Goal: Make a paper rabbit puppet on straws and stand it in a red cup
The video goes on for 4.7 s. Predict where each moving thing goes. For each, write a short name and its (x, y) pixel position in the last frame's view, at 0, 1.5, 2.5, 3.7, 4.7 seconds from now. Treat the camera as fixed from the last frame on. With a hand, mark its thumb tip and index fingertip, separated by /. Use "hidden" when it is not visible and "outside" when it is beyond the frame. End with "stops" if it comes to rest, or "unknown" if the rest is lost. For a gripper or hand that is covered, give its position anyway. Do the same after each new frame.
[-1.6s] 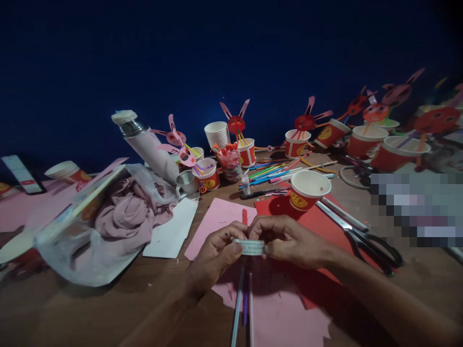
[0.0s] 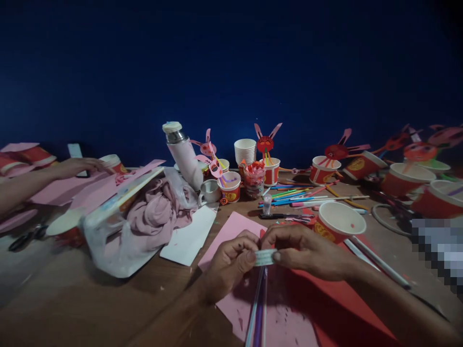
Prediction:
left hand: (256, 252)/(258, 264) (263, 261)/(258, 267) (265, 261)/(259, 266) (267, 265)/(263, 267) (268, 264)/(264, 271)

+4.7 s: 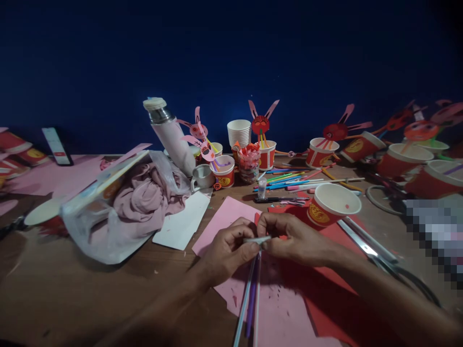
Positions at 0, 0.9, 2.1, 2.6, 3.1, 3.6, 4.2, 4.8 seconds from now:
left hand: (261, 245)/(257, 252) (257, 243)/(250, 252) (260, 244)/(255, 252) (251, 238)/(254, 245) (260, 249)/(251, 250) (256, 244)/(250, 248) stops

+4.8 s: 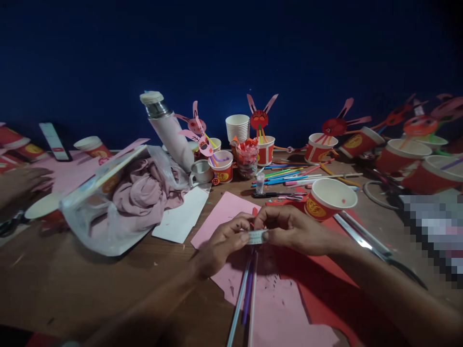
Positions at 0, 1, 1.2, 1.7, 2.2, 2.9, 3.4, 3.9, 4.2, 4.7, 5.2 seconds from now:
left hand: (250, 236)/(253, 240) (252, 233)/(248, 244) (255, 236)/(250, 245) (245, 228)/(248, 236) (251, 241)/(255, 247) (247, 241)/(254, 243) (237, 245)/(246, 245) (245, 242)/(247, 245) (240, 247)/(247, 247) (244, 241)/(249, 241) (250, 238)/(255, 236)
right hand: (262, 237)/(262, 235) (260, 236)/(261, 237) (256, 239)/(264, 237) (261, 237)/(259, 231) (259, 246)/(242, 240) (250, 242)/(242, 236) (251, 244)/(248, 233) (252, 241)/(251, 237) (252, 240)/(255, 235) (250, 243)/(250, 235) (252, 242)/(249, 236)

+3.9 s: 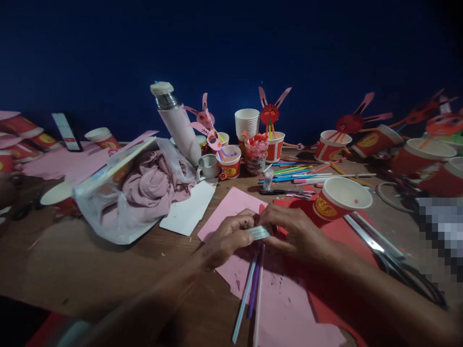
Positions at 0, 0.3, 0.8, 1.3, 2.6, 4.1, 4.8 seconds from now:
left hand: (254, 237)/(255, 241) (248, 243)/(255, 243) (252, 236)/(257, 237) (259, 234)/(263, 232) (252, 237)/(257, 237) (246, 232)/(255, 227) (249, 235)/(254, 229)

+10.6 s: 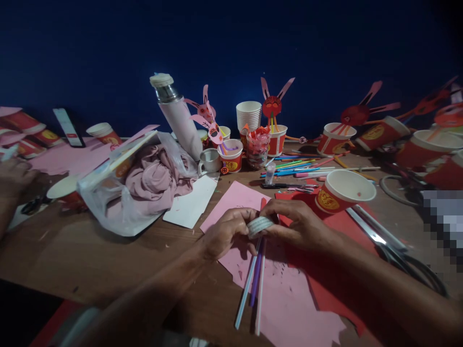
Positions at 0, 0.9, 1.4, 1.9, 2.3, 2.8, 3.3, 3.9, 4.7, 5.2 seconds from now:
roll of clear tape: (260, 226) (262, 219) (259, 204) (256, 206) (259, 207) (253, 208) (254, 215) (247, 217) (249, 248) (251, 262)
left hand: (249, 234)/(258, 227) (249, 228)/(262, 222) (260, 219)/(263, 215) (258, 220)/(261, 215) (263, 220)/(263, 218) (260, 216)/(257, 217) (265, 220)/(255, 200) (267, 215)/(258, 212) (268, 238)/(263, 234) (271, 252)/(277, 231)
right hand: (262, 230)/(263, 226) (265, 220)/(264, 216) (279, 202)/(269, 194) (272, 206)/(267, 205) (273, 205)/(270, 209) (274, 204)/(269, 207) (266, 206)/(271, 209) (276, 203)/(277, 210) (296, 219)/(301, 228) (285, 229)/(289, 233)

